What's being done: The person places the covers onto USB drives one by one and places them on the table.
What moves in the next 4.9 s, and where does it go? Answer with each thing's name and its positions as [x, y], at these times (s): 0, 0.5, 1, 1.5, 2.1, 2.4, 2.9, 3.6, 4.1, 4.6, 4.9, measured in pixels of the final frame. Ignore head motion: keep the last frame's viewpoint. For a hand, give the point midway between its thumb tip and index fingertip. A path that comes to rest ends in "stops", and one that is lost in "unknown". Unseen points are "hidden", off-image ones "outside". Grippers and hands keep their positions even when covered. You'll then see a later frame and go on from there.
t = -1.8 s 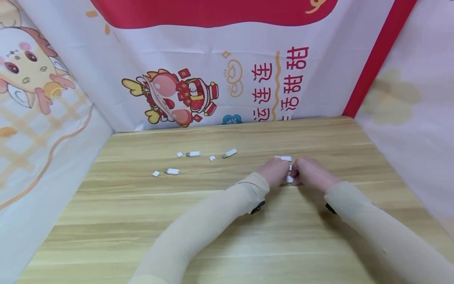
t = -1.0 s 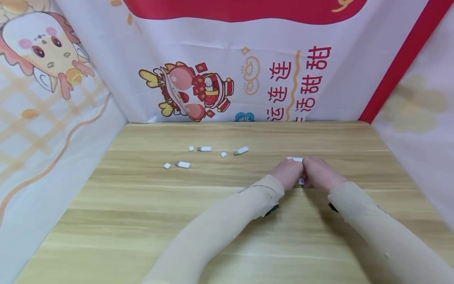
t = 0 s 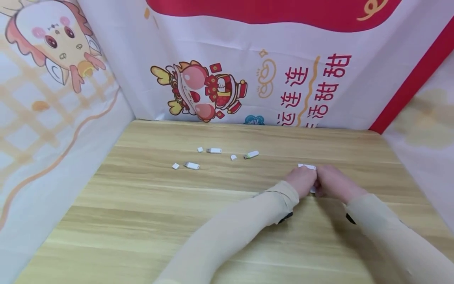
white USB drive with green band: [252, 155] [252, 155] [252, 155] [251, 154] [250, 158] [253, 165] [261, 177] [290, 213] [286, 218] [279, 216] [275, 216]
rounded white USB cap: [233, 157] [233, 157] [233, 157] [233, 158] [234, 160] [234, 162] [241, 168] [245, 215] [250, 212] [254, 214] [255, 215]
left hand: [307, 183] [294, 181] [234, 155] [231, 160] [231, 163] [233, 163] [240, 172] [244, 218] [248, 216] [253, 215] [254, 216]
right hand: [315, 188] [310, 186] [276, 159] [249, 154] [246, 159] [250, 165] [257, 177] [285, 218] [281, 223] [274, 219] [271, 218]

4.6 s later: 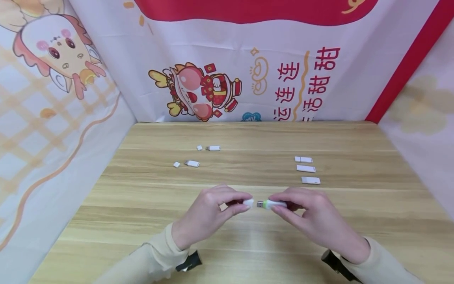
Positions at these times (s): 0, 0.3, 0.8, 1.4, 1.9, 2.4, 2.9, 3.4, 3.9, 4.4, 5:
white USB drive with green band: [272, 204] [269, 204] [267, 205] [266, 203] [265, 201] [264, 198] [267, 192] [270, 181] [272, 161] [271, 153] [266, 154]
rounded white USB cap: [248, 203] [250, 203] [250, 203] [251, 203] [251, 200] [252, 198] [257, 192] [261, 181] [265, 161] [266, 153] [263, 153]
left hand: [247, 203] [248, 205] [249, 204] [250, 204] [252, 201] [253, 198] [258, 192] [261, 182] [262, 163] [263, 156] [259, 155]
right hand: [267, 206] [264, 206] [261, 205] [257, 206] [257, 202] [255, 198] [258, 193] [262, 183] [266, 163] [267, 154] [264, 155]

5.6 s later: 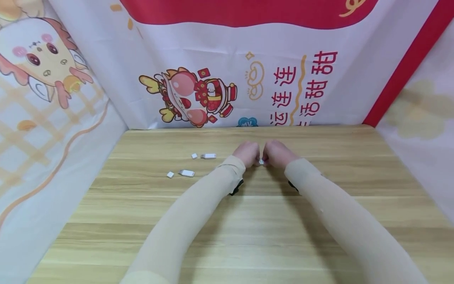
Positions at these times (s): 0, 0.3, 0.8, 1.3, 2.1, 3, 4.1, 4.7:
white USB drive: [209, 156] [209, 156] [209, 156] [209, 156] [209, 156] [207, 156] [232, 175] [268, 223]
square white USB cap: [194, 156] [194, 156] [194, 156] [194, 156] hidden [194, 156] [217, 168] [229, 211]
left hand: [252, 163] [251, 162] [252, 162] [255, 163] [221, 149] [193, 158] [215, 170] [226, 213]
right hand: [261, 163] [261, 162] [261, 162] [260, 163] [258, 154] [207, 156] [228, 178] [264, 224]

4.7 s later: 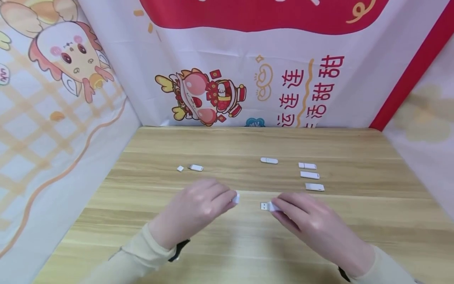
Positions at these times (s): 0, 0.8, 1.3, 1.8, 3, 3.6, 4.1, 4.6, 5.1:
white USB drive: [271, 207] [292, 221] [290, 221] [286, 222] [281, 219] [279, 221] [277, 219] [274, 212] [271, 193]
square white USB cap: [236, 197] [262, 220] [266, 219] [268, 221] [271, 219] [272, 220] [272, 218] [268, 212] [265, 193]
left hand: [233, 200] [257, 221] [261, 220] [263, 220] [268, 221] [267, 224] [266, 224] [264, 214] [264, 196]
right hand: [268, 209] [292, 225] [289, 223] [286, 224] [279, 221] [277, 222] [276, 221] [271, 212] [267, 196]

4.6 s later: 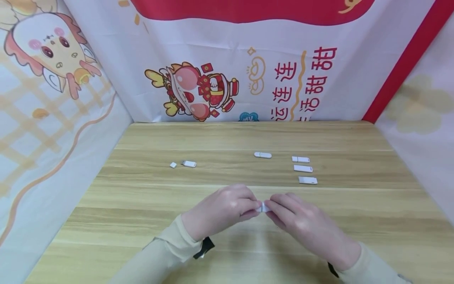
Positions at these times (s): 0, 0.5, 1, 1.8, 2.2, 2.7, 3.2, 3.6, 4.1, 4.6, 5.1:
white USB drive: [266, 207] [263, 188] [264, 167] stops
square white USB cap: [260, 207] [257, 188] [260, 167] [259, 162] stops
left hand: [256, 210] [256, 191] [258, 169] [255, 161] [254, 163] [253, 162] [252, 162] [253, 163] [254, 164] [240, 155] [180, 156]
right hand: [263, 207] [260, 191] [262, 170] [259, 162] [258, 163] [259, 163] [262, 161] [261, 163] [260, 163] [254, 160] [222, 157]

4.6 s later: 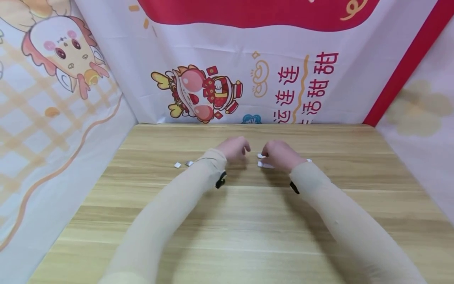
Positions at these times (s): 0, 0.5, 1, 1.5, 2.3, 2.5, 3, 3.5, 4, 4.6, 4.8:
white USB drive: [189, 163] [189, 163] [192, 163] [189, 163] [231, 171] [251, 183] [280, 206] [287, 210] [283, 215] [277, 214] [275, 213]
square white USB cap: [177, 165] [177, 165] [178, 164] [179, 164] [202, 174] [212, 181] [227, 200] [245, 212] [250, 212] [254, 212] [255, 213]
left hand: [244, 155] [185, 156] [175, 165] [176, 166] [199, 175] [209, 183] [224, 202] [241, 212] [248, 212] [251, 212] [251, 212]
right hand: [258, 160] [226, 158] [194, 164] [190, 164] [228, 174] [249, 186] [275, 207] [284, 213] [281, 216] [275, 216] [274, 215]

